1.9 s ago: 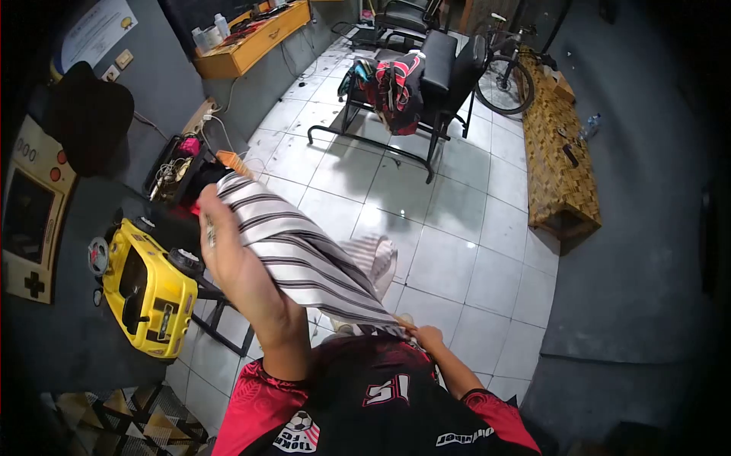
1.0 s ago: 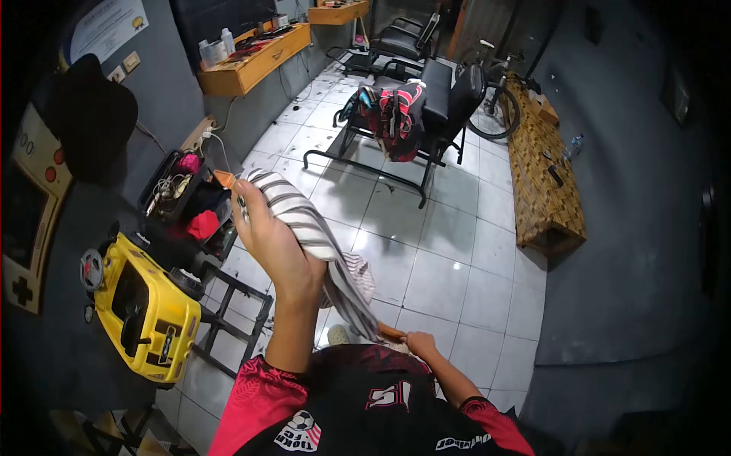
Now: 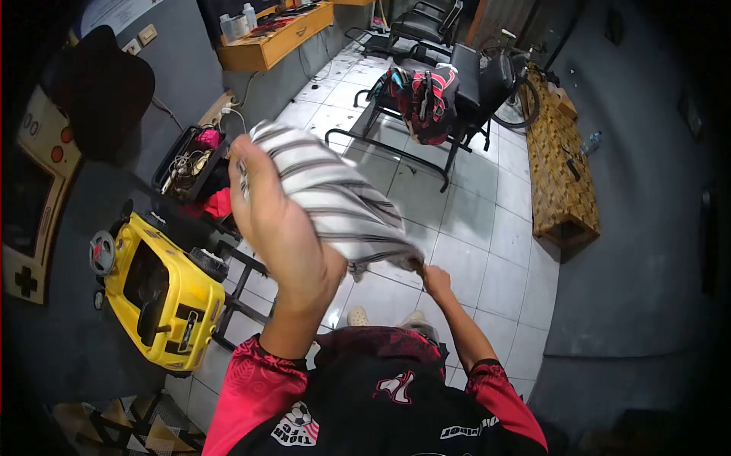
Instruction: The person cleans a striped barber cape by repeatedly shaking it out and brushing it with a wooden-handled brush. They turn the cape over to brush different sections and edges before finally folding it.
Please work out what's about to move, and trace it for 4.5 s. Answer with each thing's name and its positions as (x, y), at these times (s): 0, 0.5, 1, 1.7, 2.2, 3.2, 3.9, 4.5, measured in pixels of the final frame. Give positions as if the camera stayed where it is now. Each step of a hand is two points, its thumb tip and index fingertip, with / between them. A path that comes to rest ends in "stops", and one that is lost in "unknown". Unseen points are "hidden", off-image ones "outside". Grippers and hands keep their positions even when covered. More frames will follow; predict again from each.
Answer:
striped barber cape: (340, 207) (347, 217) (346, 208) (487, 224) (548, 237) (557, 254) (553, 257) (553, 260)
wooden-handled brush: (416, 266) (351, 273) (409, 281) (436, 203) (469, 305) (482, 269) (457, 319) (429, 272)
left hand: (237, 148)/(279, 134) (347, 161)/(344, 157) (219, 146)/(275, 132) (471, 178)/(446, 168) (528, 175)/(527, 172) (553, 273)/(545, 258) (542, 216)/(524, 220) (535, 257)/(516, 262)
right hand: (420, 271)/(423, 271) (413, 288)/(406, 276) (434, 291)/(433, 288) (448, 285)/(430, 278) (475, 318)/(473, 324) (490, 291)/(483, 302) (459, 322)/(465, 327) (457, 295)/(451, 298)

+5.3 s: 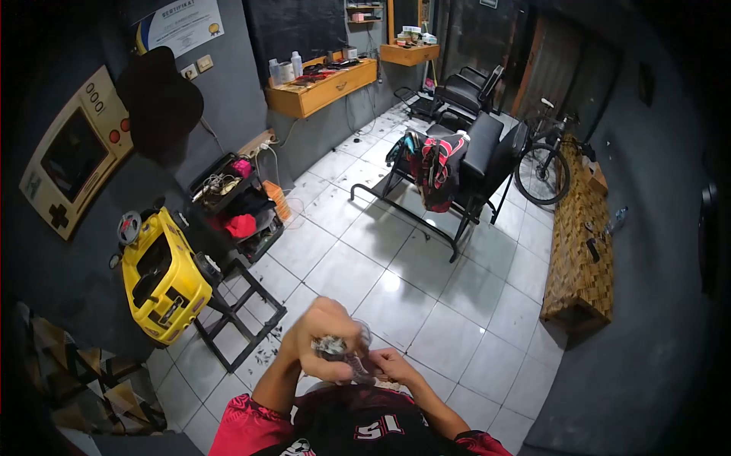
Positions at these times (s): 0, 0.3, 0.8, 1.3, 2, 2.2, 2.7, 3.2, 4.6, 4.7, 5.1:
striped barber cape: (352, 356) (339, 355) (332, 364) (265, 321) (336, 317) (333, 317) (340, 315) (337, 340) (413, 343) (410, 339) (417, 326)
wooden-handled brush: (370, 365) (397, 372) (409, 379) (420, 386) (387, 271) (382, 274) (399, 281) (357, 342) (518, 348) (503, 338) (500, 300)
left hand: (351, 371)/(333, 351) (304, 348)/(292, 338) (309, 371)/(296, 349) (138, 240)/(162, 271) (337, 283)/(346, 299) (335, 291)/(338, 302) (331, 309)/(330, 298) (297, 334)/(314, 334) (358, 312)/(360, 305) (352, 303)/(358, 294) (365, 261)/(376, 253)
right hand: (375, 354)/(373, 370) (404, 376)/(415, 383) (368, 353)/(381, 365) (423, 382)/(431, 390) (342, 319)/(351, 312) (347, 315)/(352, 314) (382, 321)/(384, 318) (364, 375)/(376, 373) (478, 364)/(472, 365) (469, 367)/(469, 367) (511, 345)/(516, 328)

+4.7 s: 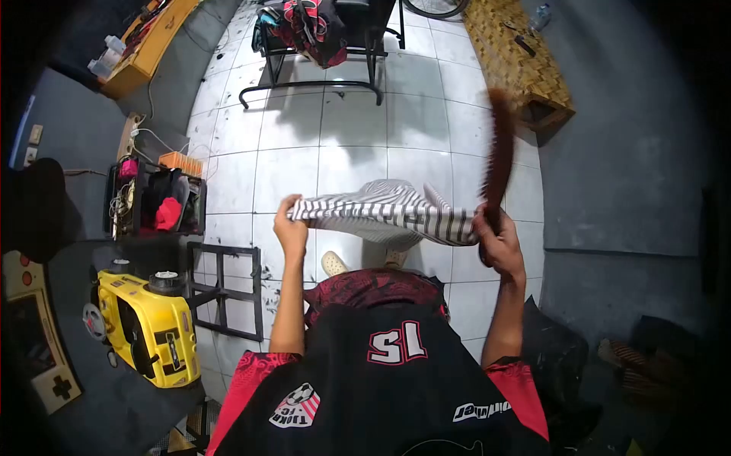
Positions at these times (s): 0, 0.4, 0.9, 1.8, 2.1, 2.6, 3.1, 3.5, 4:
striped barber cape: (386, 214) (383, 193) (365, 208) (350, 247) (308, 212) (328, 270) (321, 246) (344, 264) (397, 273)
wooden-handled brush: (498, 165) (464, 120) (423, 273) (412, 200) (524, 195) (375, 243) (426, 192) (446, 207) (475, 231)
left hand: (299, 211)/(298, 197) (282, 158)/(288, 142) (303, 308)/(305, 300) (266, 245)/(265, 236) (227, 229)/(197, 201) (263, 281)/(266, 273) (327, 267)/(287, 214) (305, 236)/(293, 218) (366, 260)/(370, 254)
right hand: (474, 217)/(474, 216) (503, 167)/(499, 145) (443, 288)/(445, 282) (443, 240)/(438, 227) (460, 196)/(471, 174) (401, 284)/(403, 284) (380, 269)/(359, 250) (407, 282)/(397, 257) (429, 295)/(421, 264)

